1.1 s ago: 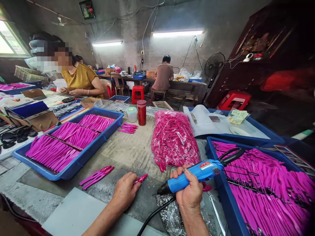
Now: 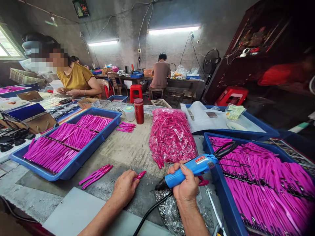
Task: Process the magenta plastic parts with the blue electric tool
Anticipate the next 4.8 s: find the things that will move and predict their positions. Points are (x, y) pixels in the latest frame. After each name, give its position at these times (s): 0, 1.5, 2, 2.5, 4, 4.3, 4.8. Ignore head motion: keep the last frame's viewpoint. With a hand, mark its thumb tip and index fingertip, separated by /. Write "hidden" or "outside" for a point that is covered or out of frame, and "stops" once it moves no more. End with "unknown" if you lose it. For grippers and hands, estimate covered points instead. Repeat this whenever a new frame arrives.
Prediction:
blue electric screwdriver: (191, 170) (191, 169) (191, 169) (178, 165) (155, 157) (147, 154) (175, 166)
right hand: (183, 165)/(183, 164) (184, 164)/(183, 163) (183, 164)/(183, 163) (166, 162)/(170, 159) (141, 158)/(148, 153) (133, 158)/(139, 154) (159, 163)/(165, 159)

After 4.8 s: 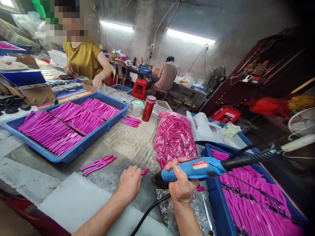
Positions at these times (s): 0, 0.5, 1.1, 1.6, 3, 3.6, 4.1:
blue electric screwdriver: (192, 170) (210, 184) (207, 185) (210, 187) (204, 184) (182, 164) (174, 160)
magenta plastic part: (140, 174) (147, 184) (147, 182) (144, 178) (137, 177) (139, 178) (140, 179)
left hand: (140, 175)/(140, 178) (146, 184)/(145, 188) (146, 182)/(144, 187) (145, 177)/(143, 183) (138, 178)/(136, 182) (136, 179)/(136, 184) (137, 180)/(138, 185)
right hand: (175, 164)/(180, 161) (194, 177)/(197, 173) (193, 177)/(194, 174) (196, 180)/(197, 176) (192, 177)/(192, 174) (170, 161)/(173, 157) (162, 158)/(166, 155)

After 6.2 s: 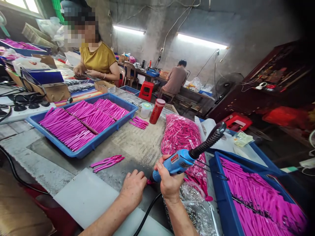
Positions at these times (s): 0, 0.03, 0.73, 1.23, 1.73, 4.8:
blue electric screwdriver: (174, 164) (174, 164) (209, 180) (218, 192) (216, 193) hidden
magenta plastic part: (147, 182) (147, 182) (142, 176) (144, 193) (146, 197) hidden
left hand: (143, 182)/(144, 186) (143, 182)/(144, 186) (145, 176)/(148, 174) (152, 184)/(152, 184) (155, 187)/(151, 189) (136, 130)/(136, 132)
right hand: (160, 161)/(165, 159) (160, 162)/(165, 159) (193, 171)/(197, 169) (209, 184)/(206, 182) (209, 184)/(205, 182) unknown

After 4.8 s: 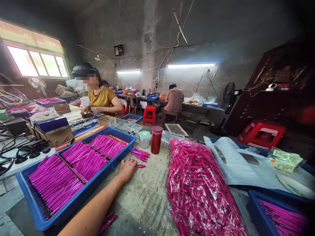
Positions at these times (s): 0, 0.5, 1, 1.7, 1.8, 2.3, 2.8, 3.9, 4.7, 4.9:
blue electric screwdriver: hidden hidden hidden outside outside outside (195, 226) (161, 196) (151, 192) (161, 202)
magenta plastic part: (135, 167) (135, 178) (133, 220) (132, 220) (132, 220) (133, 220) (137, 221) (140, 221) (141, 220) (138, 219)
left hand: (137, 167)/(136, 168) (139, 178)/(138, 180) (135, 221)/(135, 226) (134, 222)/(134, 228) (134, 223)/(133, 228) (134, 223)/(134, 230) (136, 225)/(137, 230) stops

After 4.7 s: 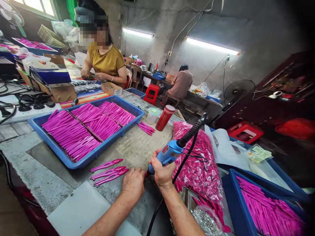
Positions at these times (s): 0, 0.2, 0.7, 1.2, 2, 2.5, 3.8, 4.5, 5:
blue electric screwdriver: (166, 155) (178, 163) (203, 183) (200, 183) (205, 187) (202, 186) (177, 162) (172, 156) (164, 151)
right hand: (153, 156)/(158, 153) (164, 160)/(169, 157) (189, 175)/(191, 171) (186, 175)/(188, 172) (191, 180)/(193, 176) (190, 180)/(191, 176) (166, 158)/(170, 156) (158, 155)/(163, 153) (152, 151)/(157, 149)

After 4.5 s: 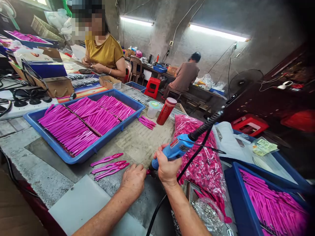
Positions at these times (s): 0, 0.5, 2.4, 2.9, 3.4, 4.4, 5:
blue electric screwdriver: (173, 149) (165, 144) hidden hidden (225, 200) stops
small bunch of magenta plastic parts: (147, 122) (147, 122) (148, 122) (145, 125) (142, 143) (142, 147) (142, 147)
left hand: (143, 173)/(144, 177) (143, 173)/(144, 176) (151, 130)/(153, 121) (153, 131)/(152, 127) (151, 148)/(150, 142) (148, 176)/(156, 171) (141, 183)/(149, 178)
right hand: (158, 149)/(164, 147) (152, 145)/(157, 143) unknown

